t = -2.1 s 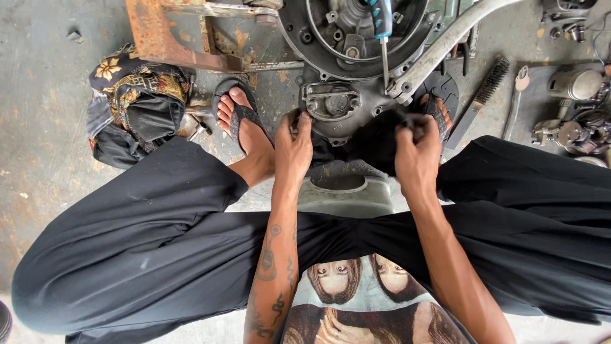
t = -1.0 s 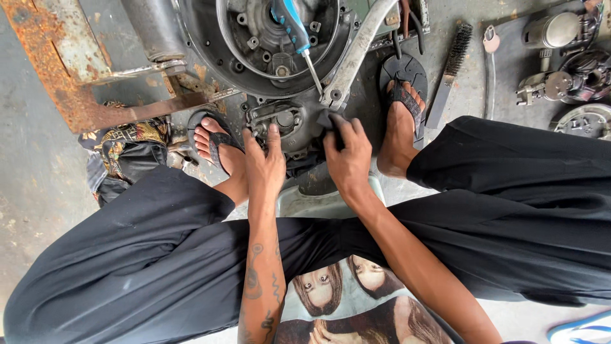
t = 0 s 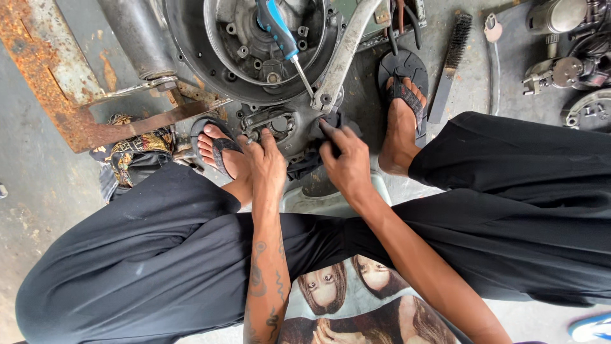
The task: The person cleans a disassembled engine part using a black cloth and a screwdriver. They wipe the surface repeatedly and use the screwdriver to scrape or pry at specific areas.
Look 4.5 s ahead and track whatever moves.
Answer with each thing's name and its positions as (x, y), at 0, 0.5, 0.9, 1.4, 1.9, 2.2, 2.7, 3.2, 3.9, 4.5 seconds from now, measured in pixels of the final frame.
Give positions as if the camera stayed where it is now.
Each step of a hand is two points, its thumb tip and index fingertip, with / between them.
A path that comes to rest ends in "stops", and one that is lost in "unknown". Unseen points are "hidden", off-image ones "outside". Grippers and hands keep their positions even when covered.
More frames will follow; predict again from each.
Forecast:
black cloth: (313, 153) (328, 145) (340, 141) (344, 148) (360, 142) (334, 150) (319, 129) (336, 123) (334, 125) (333, 131)
right hand: (330, 139)/(323, 123) (353, 98)/(347, 88) (362, 88)/(353, 83) (349, 96)/(345, 79) (385, 74)/(375, 74) (351, 79)/(348, 72) (328, 99)/(314, 93) (357, 76)/(343, 73) (348, 72)/(343, 66) (353, 76)/(352, 71)

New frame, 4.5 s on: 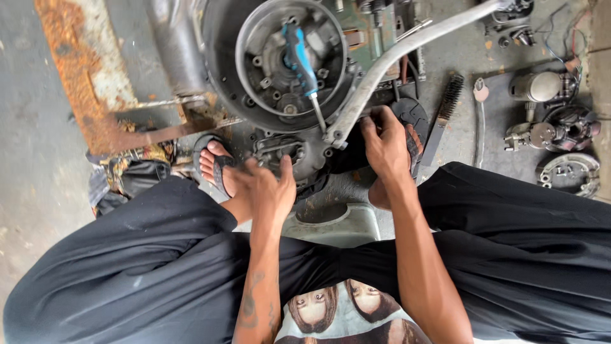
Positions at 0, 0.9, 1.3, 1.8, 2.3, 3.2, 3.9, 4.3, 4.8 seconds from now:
black cloth: (342, 161) (350, 173) (348, 176) (355, 170) (356, 167) stops
left hand: (283, 156)/(247, 155) (372, 127)/(358, 98) (374, 128)/(360, 98) stops
right hand: (366, 114)/(364, 110) (365, 117)/(362, 114) (354, 117)/(356, 106) (394, 107)/(385, 108) (379, 101)/(378, 97) (361, 97)/(364, 91) (374, 96)/(378, 84) (364, 108)/(365, 103) (370, 107)/(364, 102)

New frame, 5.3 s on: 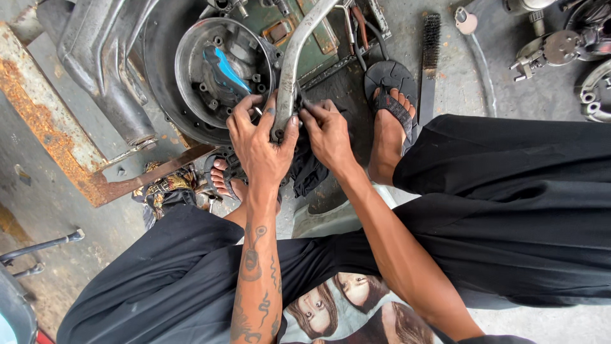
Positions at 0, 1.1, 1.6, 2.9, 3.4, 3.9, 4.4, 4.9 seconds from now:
black cloth: (306, 167) (299, 173) (274, 185) (263, 209) (244, 214) (253, 211) (265, 207) (249, 205)
left hand: (296, 118)/(277, 97) (197, 165)/(216, 134) (253, 195)/(262, 202) (250, 223)/(262, 209) (247, 214)/(259, 211) (234, 194)/(222, 186) (242, 183)/(206, 167) (249, 182)/(215, 161)
right hand: (306, 112)/(302, 103) (317, 145)/(315, 157) (283, 163)/(289, 156) (276, 192)/(275, 186) (232, 228)/(235, 226) (258, 195)/(252, 168) (259, 186)/(263, 165) (248, 191)/(240, 168)

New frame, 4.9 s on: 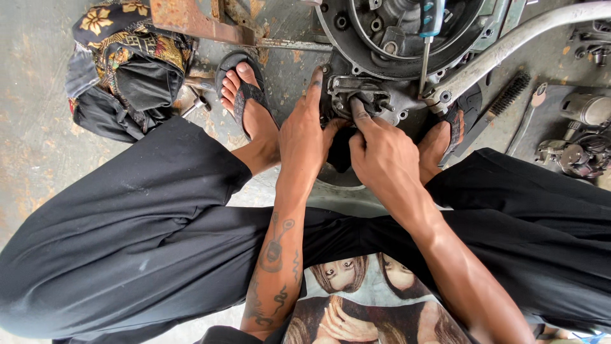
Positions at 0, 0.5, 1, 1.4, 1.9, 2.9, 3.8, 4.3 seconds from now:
black cloth: (341, 149) (340, 165) (342, 151) (344, 156) (340, 149) (349, 157) (343, 147) (336, 150)
right hand: (359, 135)/(353, 101) (350, 133)/(342, 116) (358, 135)/(356, 115) (360, 139)/(369, 121) (353, 151)/(352, 114) (359, 136)/(353, 125) (355, 142)/(358, 119) (350, 142)/(360, 120)

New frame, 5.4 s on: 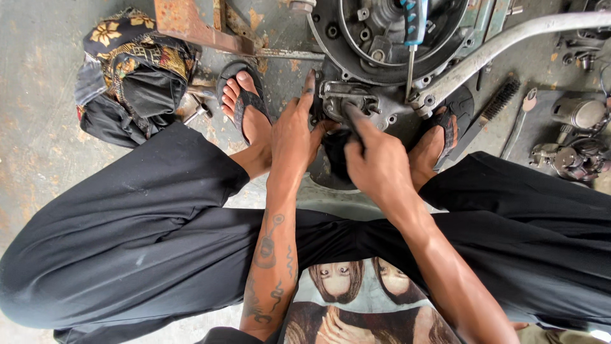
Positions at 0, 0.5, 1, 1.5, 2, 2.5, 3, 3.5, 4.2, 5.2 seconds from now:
black cloth: (337, 153) (326, 155) (340, 151) (331, 152) (331, 144) (335, 153) (325, 158) (322, 157) (318, 149) (311, 144)
blue and black screwdriver: (413, 32) (413, 32) (413, 32) (413, 32) (413, 32) (413, 32) (413, 32) (413, 32) (413, 32) (368, 109)
left hand: (335, 120)/(309, 74) (331, 120)/(311, 75) (337, 116)/(313, 78) (326, 121)/(309, 75) (324, 117)/(308, 73) (323, 121)/(307, 73) (323, 131)/(304, 75) (316, 131)/(303, 106) (308, 119)/(304, 143) (295, 113)/(310, 118)
right hand: (354, 141)/(348, 110) (338, 140)/(351, 111) (353, 135)/(368, 118) (345, 122)/(345, 98) (344, 103)/(351, 87) (338, 112)/(331, 91) (335, 147)/(334, 130) (330, 158)/(326, 133) (316, 149)/(324, 139) (345, 119)/(382, 80)

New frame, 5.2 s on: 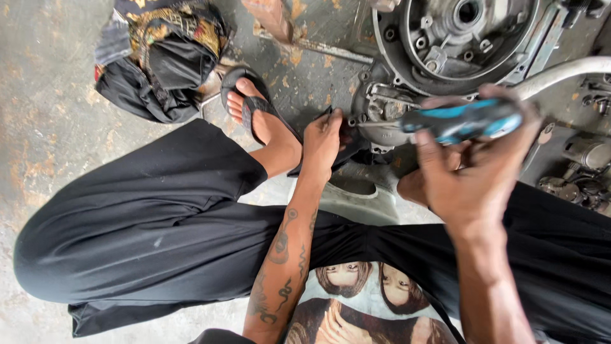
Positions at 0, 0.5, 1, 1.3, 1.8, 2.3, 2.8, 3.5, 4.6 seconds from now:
blue and black screwdriver: (447, 121) (398, 133) (385, 136) (364, 144) (363, 146) (444, 154) (423, 152) (386, 144) (435, 147)
left hand: (337, 112)/(348, 119) (346, 113)/(347, 127) (345, 113)/(351, 119) (342, 114)/(349, 119) (350, 110)/(341, 112) (357, 123)/(356, 123) (345, 111)/(349, 122) stops
right hand: (423, 127)/(483, 95) (381, 141)/(421, 123) (367, 146)/(382, 118) (349, 147)/(357, 126) (344, 148)/(360, 131) (430, 160)/(474, 146) (403, 156)/(437, 144) (367, 146)/(391, 129) (409, 151)/(449, 133)

